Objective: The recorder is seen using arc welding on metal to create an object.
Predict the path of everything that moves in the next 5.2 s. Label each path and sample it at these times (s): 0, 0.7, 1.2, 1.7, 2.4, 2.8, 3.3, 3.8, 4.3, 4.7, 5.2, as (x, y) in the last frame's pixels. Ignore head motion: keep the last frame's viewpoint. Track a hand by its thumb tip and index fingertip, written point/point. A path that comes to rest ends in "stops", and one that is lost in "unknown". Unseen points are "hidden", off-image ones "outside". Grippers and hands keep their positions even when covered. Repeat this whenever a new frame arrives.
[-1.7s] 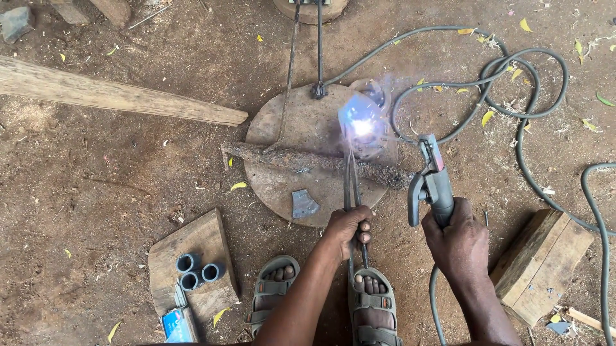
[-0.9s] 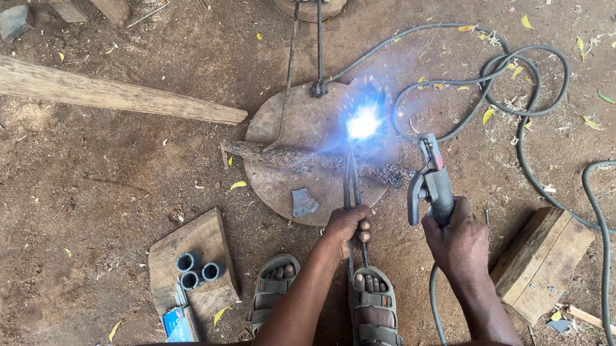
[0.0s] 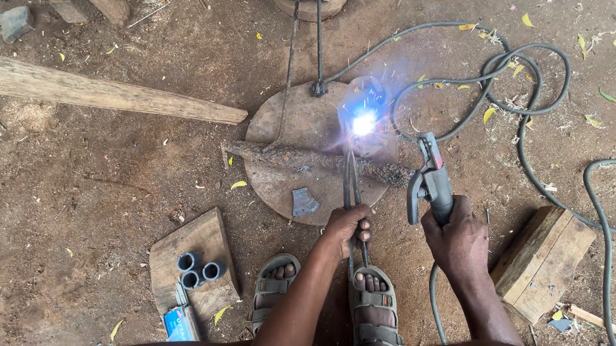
electrode holder with welding rod: (434, 181) (433, 182) (434, 181) (434, 181) (434, 180) (469, 184) (520, 196) (503, 193) (447, 182) (440, 183) (439, 185)
long metal tongs: (351, 187) (352, 188) (352, 187) (352, 187) (351, 187) (349, 185) (339, 174) (330, 186) (334, 204) stops
axe head with pipe socket: (354, 120) (355, 122) (355, 121) (355, 122) (354, 124) (359, 125) (369, 130) (363, 126) (358, 132) stops
left hand: (371, 211)/(370, 213) (372, 212)/(369, 215) (372, 212)/(369, 215) (372, 212)/(369, 214) (372, 213)/(369, 216) (367, 212)/(363, 215) (334, 199)/(325, 209) (317, 216)/(316, 228) (329, 241)/(323, 252) stops
right hand: (431, 215)/(446, 211) (430, 215)/(446, 208) (432, 216)/(446, 210) (431, 215)/(447, 211) (430, 214)/(447, 210) (450, 214)/(470, 216) (485, 220)/(498, 227) (471, 220)/(485, 224) (435, 213)/(453, 214) (431, 213)/(448, 214) (431, 213)/(448, 213)

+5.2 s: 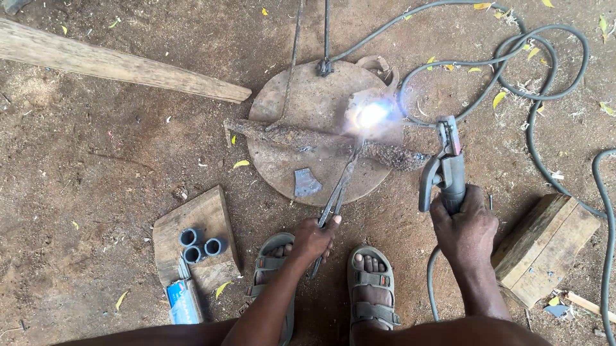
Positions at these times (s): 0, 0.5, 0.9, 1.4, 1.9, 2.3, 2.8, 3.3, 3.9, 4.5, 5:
electrode holder with welding rod: (449, 170) (446, 170) (463, 169) (465, 168) (459, 159) (434, 161) (421, 162) stops
long metal tongs: (340, 189) (340, 189) (334, 188) (305, 139) (301, 142) (302, 143) (312, 139) (319, 134) stops
axe head with pipe socket: (368, 116) (368, 117) (368, 115) (359, 121) (347, 114) (344, 117) (345, 117) (346, 116) (346, 114) (347, 111) (350, 109)
left hand: (335, 228)/(330, 236) (336, 223)/(329, 237) (326, 217)/(324, 227) (272, 159)/(266, 161) (286, 172)/(281, 165) (292, 167)/(280, 168) (290, 174)/(284, 170) (297, 175)/(291, 168) (298, 172)/(294, 166) (305, 164)/(304, 161) (297, 164)/(298, 159)
right hand: (438, 199)/(455, 200) (435, 200)/(454, 199) (452, 203)/(463, 205) (445, 195)/(463, 199) (438, 192)/(459, 191) (423, 186)/(442, 187) (414, 187)/(432, 182) (415, 186)/(431, 181) (414, 187)/(429, 182) (411, 194)/(428, 180) (413, 195)/(431, 179)

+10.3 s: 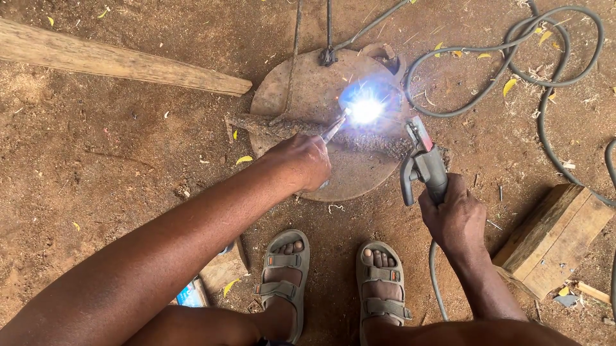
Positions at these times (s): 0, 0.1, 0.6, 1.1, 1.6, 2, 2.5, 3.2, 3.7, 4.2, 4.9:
electrode holder with welding rod: (428, 163) (428, 164) (429, 163) (430, 163) (429, 163) (429, 163) (429, 164) (430, 165) (431, 164) (430, 165) (499, 155)
axe head with pipe socket: (361, 109) (362, 109) (361, 109) (362, 110) (361, 109) (362, 110) (362, 110) (362, 111) (364, 111) (363, 112) (372, 77)
left hand: (310, 172)/(307, 161) (312, 170)/(308, 164) (316, 166)/(308, 167) (315, 166)/(309, 164) (315, 166)/(306, 163) (313, 169)/(305, 166) (308, 174)/(304, 168) (313, 169)/(306, 164) (311, 172)/(306, 167) (314, 166)/(309, 165) (298, 175)/(287, 186)
right hand: (427, 192)/(442, 185) (427, 193)/(443, 185) (427, 193)/(443, 186) (427, 192)/(443, 186) (428, 191)/(444, 186) (429, 191)/(443, 184) (427, 192)/(442, 186) (429, 193)/(445, 187) (431, 193)/(445, 188) (430, 193)/(444, 187) (466, 188)/(484, 189)

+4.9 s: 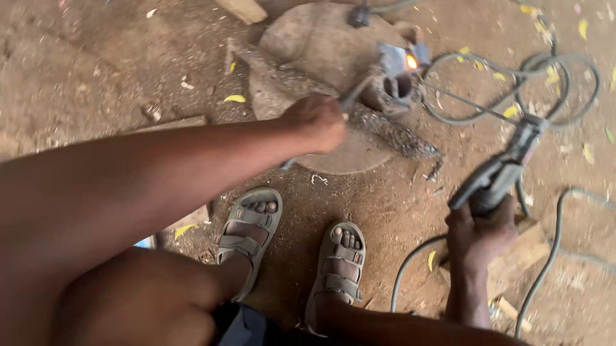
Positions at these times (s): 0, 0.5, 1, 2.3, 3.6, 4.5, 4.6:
electrode holder with welding rod: (503, 171) (468, 158) (464, 165) (454, 176) hidden (520, 276) (519, 276)
long metal tongs: (352, 95) (312, 124) (314, 124) (305, 125) (421, 217) (404, 232) (404, 232)
axe head with pipe socket: (402, 60) (370, 95) (406, 106) hidden outside stops
left hand: (301, 142)/(284, 151) (289, 145)/(272, 127) (274, 138)/(269, 128) (277, 133)/(273, 122) (430, 245)/(443, 221) unknown
right hand: (463, 195)/(479, 200) (441, 180)/(458, 190) (450, 192)/(462, 195) (440, 199)/(451, 193) unknown

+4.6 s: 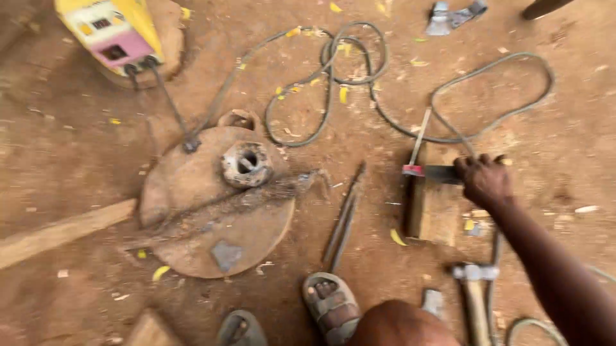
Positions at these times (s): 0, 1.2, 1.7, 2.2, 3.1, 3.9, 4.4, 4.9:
electrode holder with welding rod: (435, 173) (441, 167) hidden hidden hidden hidden (302, 199) (302, 199)
short metal pipe section: hidden hidden outside outside (230, 153) (234, 158) (198, 175) (198, 175)
flat metal axe blade piece: (226, 256) (226, 256) (226, 256) (226, 256) (226, 256) (226, 256) (226, 256) (198, 267)
left hand: (169, 301)/(191, 323) (202, 201)/(240, 187) outside outside outside/(188, 338) outside/(184, 338) outside/(196, 342) (203, 327)/(194, 319)
right hand: (473, 179)/(463, 168) (480, 163)/(473, 161) unknown

